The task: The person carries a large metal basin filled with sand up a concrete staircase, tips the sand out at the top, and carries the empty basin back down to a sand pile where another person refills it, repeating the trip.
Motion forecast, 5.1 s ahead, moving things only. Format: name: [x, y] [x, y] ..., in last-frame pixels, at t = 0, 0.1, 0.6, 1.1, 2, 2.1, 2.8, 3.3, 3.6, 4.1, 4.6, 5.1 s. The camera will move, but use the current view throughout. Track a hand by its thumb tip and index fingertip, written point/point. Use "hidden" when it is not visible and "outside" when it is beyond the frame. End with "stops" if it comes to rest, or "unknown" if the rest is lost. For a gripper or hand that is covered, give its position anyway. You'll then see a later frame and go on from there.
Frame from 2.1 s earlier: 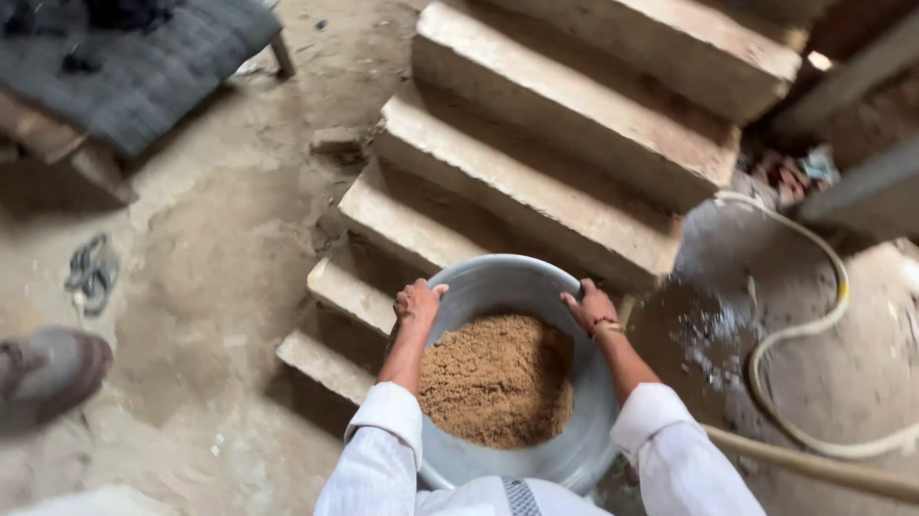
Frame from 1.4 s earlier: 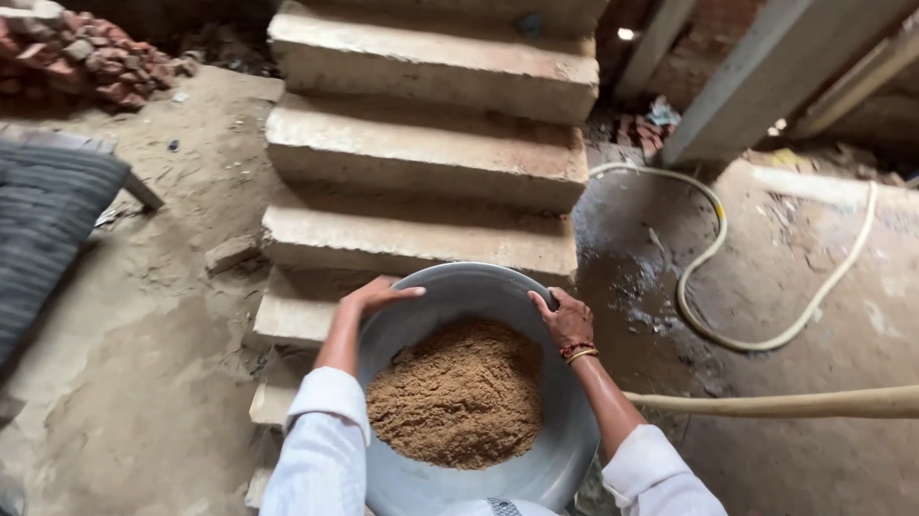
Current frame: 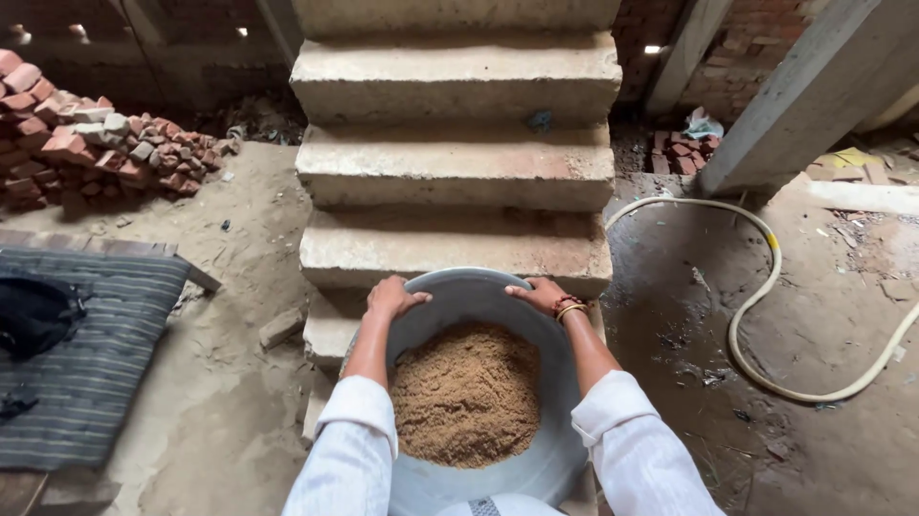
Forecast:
metal basin filled with sand: [468, 394] [463, 389] [449, 327] [426, 240] [474, 151] [476, 138] [441, 78] outside outside outside outside outside
left hand: [432, 299]/[409, 292] [425, 295]/[404, 290] [387, 253]/[368, 270] [379, 143]/[356, 167] [444, 55]/[417, 80] [444, 42]/[418, 69] outside/[362, 29] outside outside outside outside outside
right hand: [506, 290]/[516, 290] [496, 283]/[509, 283] [465, 245]/[486, 248] [464, 147]/[491, 155] [538, 73]/[554, 93] [538, 60]/[551, 84] outside/[507, 16] outside outside outside outside outside

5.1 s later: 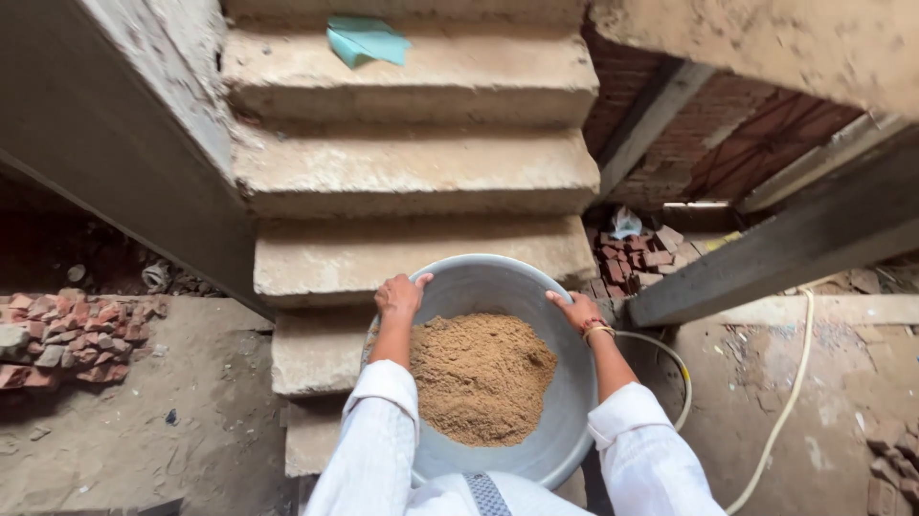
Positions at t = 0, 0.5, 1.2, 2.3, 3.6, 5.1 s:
metal basin filled with sand: [491, 373] [487, 289] [543, 185] [560, 5] outside outside
left hand: [431, 276]/[406, 288] [427, 185]/[400, 202] [492, 109]/[459, 124] [434, 21]/[413, 57] outside outside
right hand: [546, 293]/[562, 300] [563, 211]/[581, 221] [619, 155]/[633, 175] outside/[639, 22] outside outside

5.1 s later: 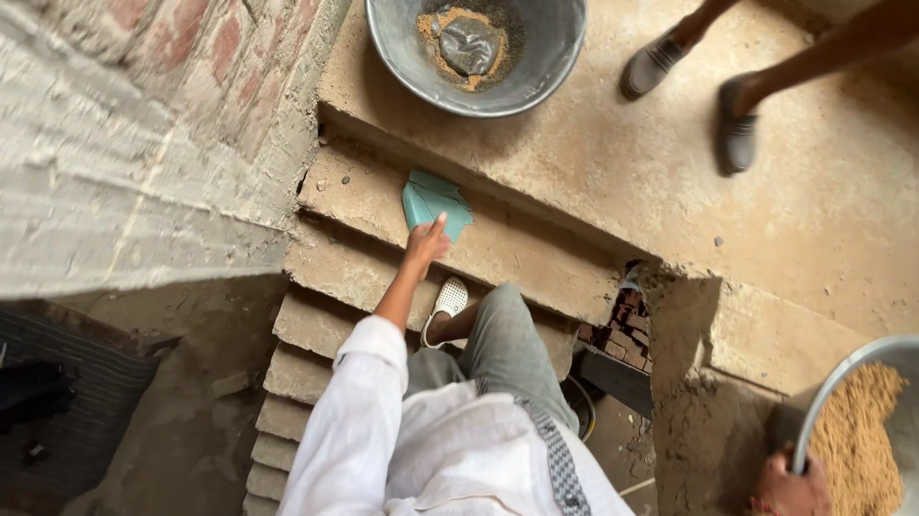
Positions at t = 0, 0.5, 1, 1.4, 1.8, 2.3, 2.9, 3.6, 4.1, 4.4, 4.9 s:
metal basin filled with sand: [870, 433] [850, 352] [850, 352] [850, 352] hidden hidden hidden hidden hidden hidden hidden
empty metal basin with patched bottom: [475, 46] [460, 37] [424, 110] [382, 296] [361, 349] [352, 284] [261, 391] [255, 439] outside outside outside
left hand: [442, 216]/[440, 229] [432, 118]/[420, 137] [385, 210]/[392, 203] [313, 370]/[322, 358] [317, 425]/[307, 400] [280, 378]/[278, 365] [241, 494]/[251, 452] [255, 509]/outside outside outside outside

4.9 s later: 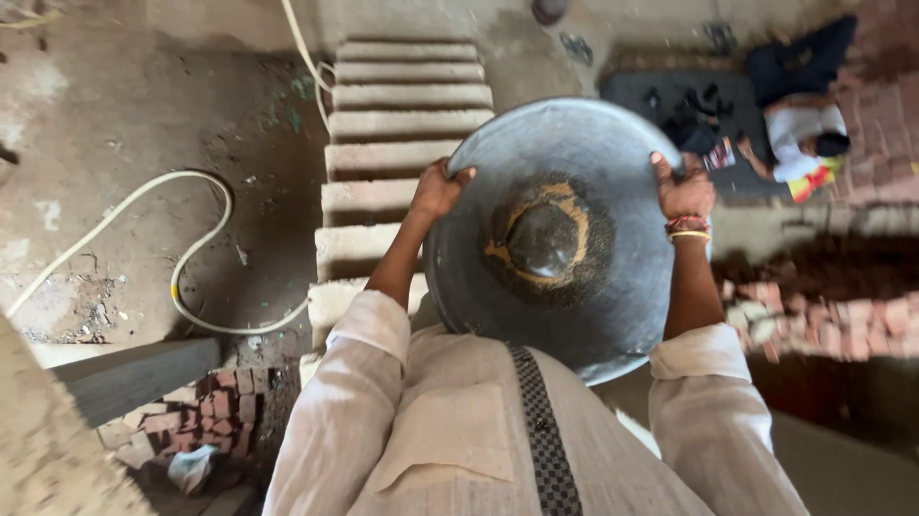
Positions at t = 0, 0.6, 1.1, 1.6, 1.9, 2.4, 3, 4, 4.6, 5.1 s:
empty metal basin with patched bottom: [557, 238] [550, 190] [523, 138] [481, 97] [480, 80] [482, 68] [479, 35] [451, 6] [454, 1] outside
left hand: [475, 170]/[462, 167] [476, 121]/[455, 116] [440, 99]/[428, 100] [392, 74]/[384, 80] [396, 53]/[384, 59] [414, 16]/[399, 20] outside outside outside outside
right hand: [653, 155]/[686, 160] [627, 105]/[651, 106] [572, 49]/[596, 44] [508, 1]/outside outside outside outside outside outside outside

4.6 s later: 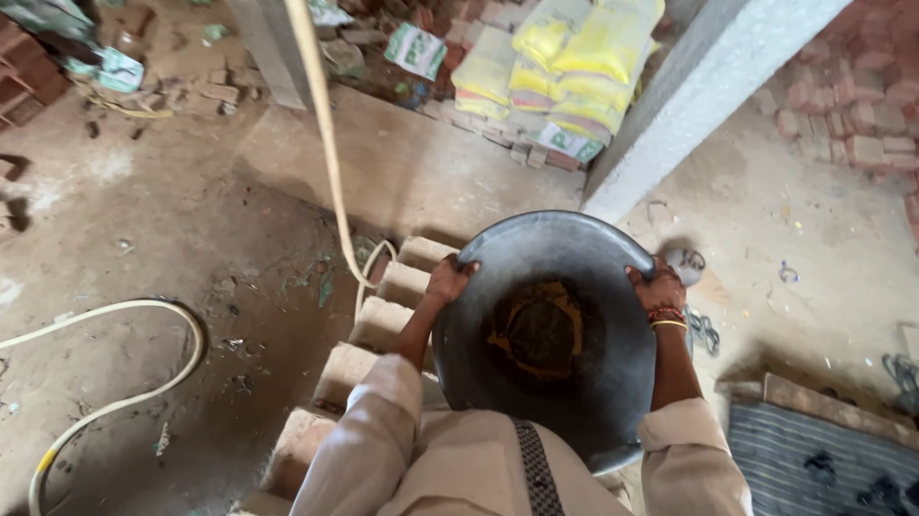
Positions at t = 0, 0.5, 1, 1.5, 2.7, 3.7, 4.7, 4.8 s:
empty metal basin with patched bottom: [554, 338] [570, 313] [575, 257] [550, 231] [543, 192] [484, 119] [463, 107] [458, 107]
left hand: [477, 261]/[461, 259] [522, 229]/[504, 224] [517, 194]/[503, 192] [483, 190]/[471, 193] [506, 141]/[494, 141] [437, 99]/[430, 106] [417, 85]/[409, 91] [411, 88]/[403, 93]
right hand: [626, 267]/[650, 258] [650, 266]/[676, 266] [651, 216]/[675, 210] [604, 175]/[625, 164] [591, 158]/[607, 156] [509, 71]/[520, 61] [480, 66]/[489, 54] [472, 64]/[480, 52]

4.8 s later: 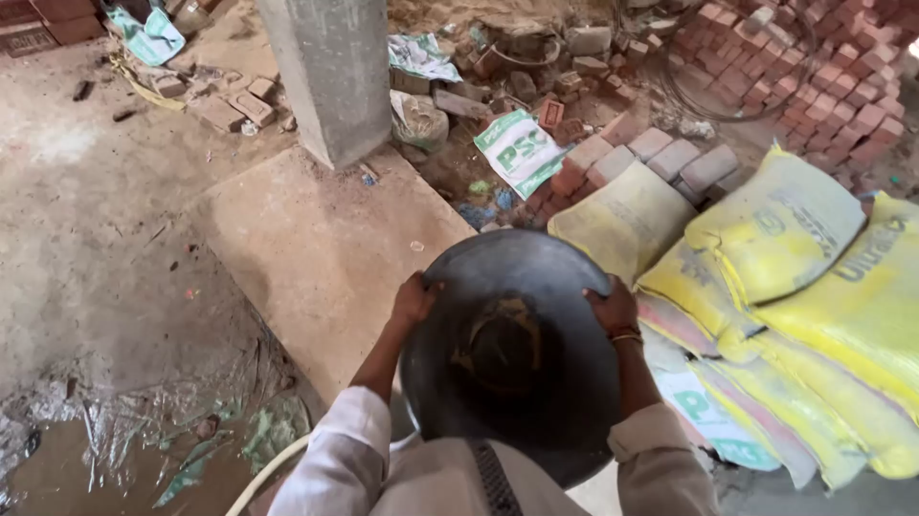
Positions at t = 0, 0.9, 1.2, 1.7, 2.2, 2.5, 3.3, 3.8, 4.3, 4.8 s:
empty metal basin with patched bottom: [517, 355] [346, 230] [299, 199] [255, 139] [218, 100] [178, 70] [149, 1] outside outside outside
left hand: [442, 281]/[425, 279] [242, 225]/[235, 235] [189, 204]/[182, 216] [155, 144]/[138, 162] [115, 98]/[96, 116] [71, 59]/[65, 75] outside/[42, 6] outside outside outside
right hand: [582, 284]/[609, 266] [362, 144]/[378, 120] [303, 118]/[313, 94] [253, 63]/[260, 46] [221, 28]/[230, 10] outside outside outside outside outside

